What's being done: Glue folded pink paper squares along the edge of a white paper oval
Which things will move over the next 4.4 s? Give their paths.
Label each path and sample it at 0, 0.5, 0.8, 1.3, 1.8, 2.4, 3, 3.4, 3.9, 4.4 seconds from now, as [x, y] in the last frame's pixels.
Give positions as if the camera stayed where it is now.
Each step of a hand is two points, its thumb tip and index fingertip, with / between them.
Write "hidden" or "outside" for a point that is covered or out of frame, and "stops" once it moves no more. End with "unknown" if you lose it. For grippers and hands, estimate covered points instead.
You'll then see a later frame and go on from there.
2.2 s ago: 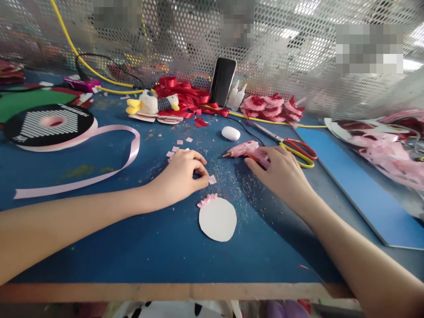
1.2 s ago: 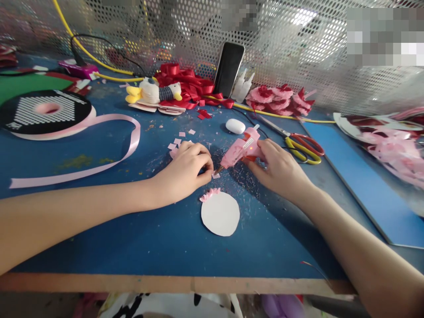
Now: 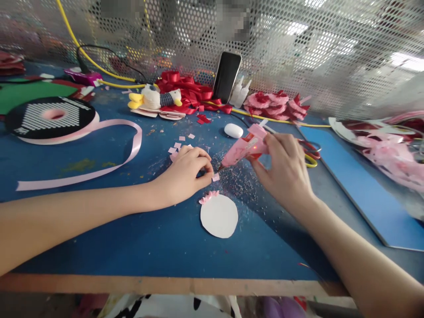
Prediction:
small pink square: [215, 178] [225, 168] [227, 172] [225, 179] [226, 178] [226, 177] [233, 176] [232, 177] [227, 181] [228, 181]
left hand: [213, 174]/[209, 178] [218, 166]/[217, 171] [221, 171]/[218, 174] [222, 178]/[217, 184] [222, 176]/[219, 183] [223, 176]/[220, 183] [227, 181]/[228, 179] [227, 180]/[226, 180] [221, 181]/[224, 182] [223, 182]/[225, 183]
right hand: [252, 159]/[255, 137] [233, 172]/[229, 172] [234, 173]/[231, 179] [231, 178]/[230, 185] [230, 180]/[228, 178] [231, 179]/[230, 179] [239, 179]/[240, 182] [236, 180]/[237, 183] [231, 181]/[231, 182] [233, 179]/[233, 182]

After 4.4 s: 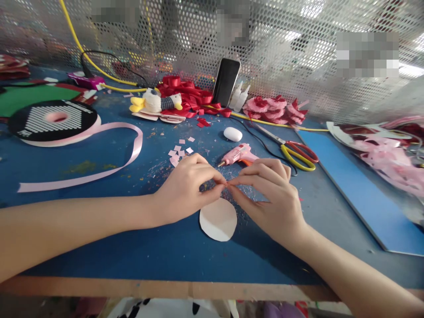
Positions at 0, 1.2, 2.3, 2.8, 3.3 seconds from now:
left hand: [222, 185]/[224, 186] [225, 191]/[219, 198] [223, 185]/[219, 192] [225, 186]/[221, 192] [223, 183]/[220, 187]
right hand: [232, 182]/[232, 185] [231, 188]/[229, 192] [231, 185]/[231, 188] [230, 185]/[231, 184] [241, 178]/[241, 180]

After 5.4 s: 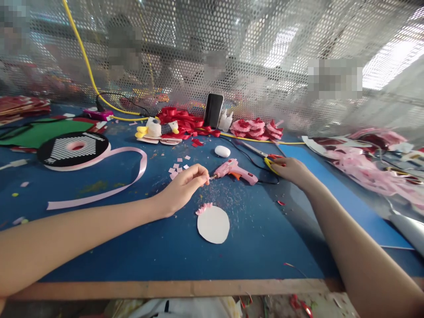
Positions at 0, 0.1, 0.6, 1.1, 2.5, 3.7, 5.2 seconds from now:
scissors with red and yellow handles: hidden [270, 159] [277, 160] [269, 161] [258, 169] [271, 169] [271, 169]
white paper oval with pink trim: [213, 223] [213, 223] [213, 223] [213, 223] [213, 223] [213, 210] [214, 209]
small pink square: [209, 180] [209, 179] [210, 177] [204, 164] [207, 168] [205, 165] hidden
left hand: [207, 177]/[207, 183] [207, 176]/[206, 182] [208, 180]/[205, 182] [205, 166]/[201, 169] [208, 168]/[206, 173] [206, 165]/[204, 171] [210, 218]/[209, 218]

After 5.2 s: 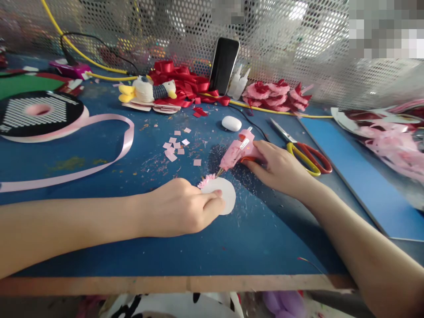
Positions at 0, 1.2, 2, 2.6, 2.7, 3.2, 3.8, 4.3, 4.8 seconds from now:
pink hot glue gun: [239, 149] [241, 145] [243, 141] stops
left hand: [214, 205]/[212, 205] [213, 206]/[211, 205] [222, 200]/[223, 199] [216, 183]/[216, 186] [215, 183]/[218, 183] [215, 200]/[211, 178] [215, 200]/[211, 179] [214, 200]/[210, 179] [215, 195]/[214, 174]
right hand: [246, 162]/[254, 161] [251, 154]/[249, 147] [248, 150]/[254, 133] [228, 180]/[227, 182] [231, 178]/[230, 178] [226, 176]/[223, 182] [225, 178]/[220, 181] [226, 184]/[226, 186] [226, 177]/[224, 180]

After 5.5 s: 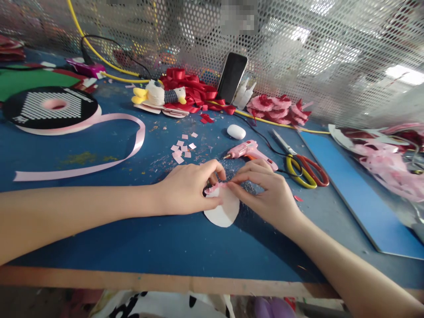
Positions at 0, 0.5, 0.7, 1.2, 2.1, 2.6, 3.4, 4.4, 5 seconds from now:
small pink square: [205, 166] [205, 166] [205, 166] [205, 166] [212, 170] stops
left hand: [220, 201]/[221, 181] [220, 201]/[221, 181] [220, 200]/[220, 181] [212, 152]/[209, 158] [211, 170]/[209, 171] [207, 166]/[210, 168] [209, 168]/[212, 169] [210, 169]/[211, 170] [213, 168]/[211, 169]
right hand: [232, 182]/[232, 187] [232, 182]/[231, 187] [233, 183]/[231, 188] [235, 184]/[233, 192] [252, 162]/[260, 166] [246, 166]/[253, 159] [252, 162]/[251, 154] [262, 162]/[249, 144] [251, 159]/[257, 153]

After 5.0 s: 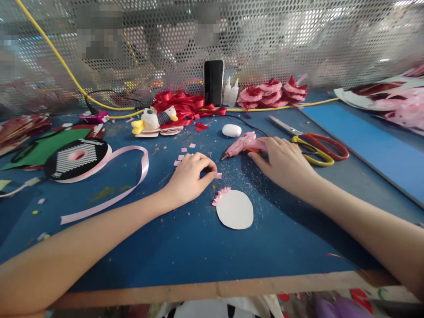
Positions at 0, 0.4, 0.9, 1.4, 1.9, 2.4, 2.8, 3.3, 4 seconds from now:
small pink square: [219, 176] [221, 168] [227, 174] [227, 175] [229, 173] [231, 176] stops
left hand: [215, 172]/[214, 174] [218, 166]/[217, 169] [226, 172]/[218, 169] [233, 177]/[228, 173] [231, 175]/[228, 173] [233, 176]/[230, 174] [233, 176]/[230, 175] [229, 178]/[231, 172] [232, 177]/[231, 178]
right hand: [251, 154]/[257, 146] [238, 168]/[236, 172] [232, 174]/[233, 179] [235, 174]/[236, 179] [238, 172]/[231, 175] [236, 175]/[234, 176] [235, 174]/[234, 177] [240, 173]/[235, 178] [238, 176]/[235, 180]

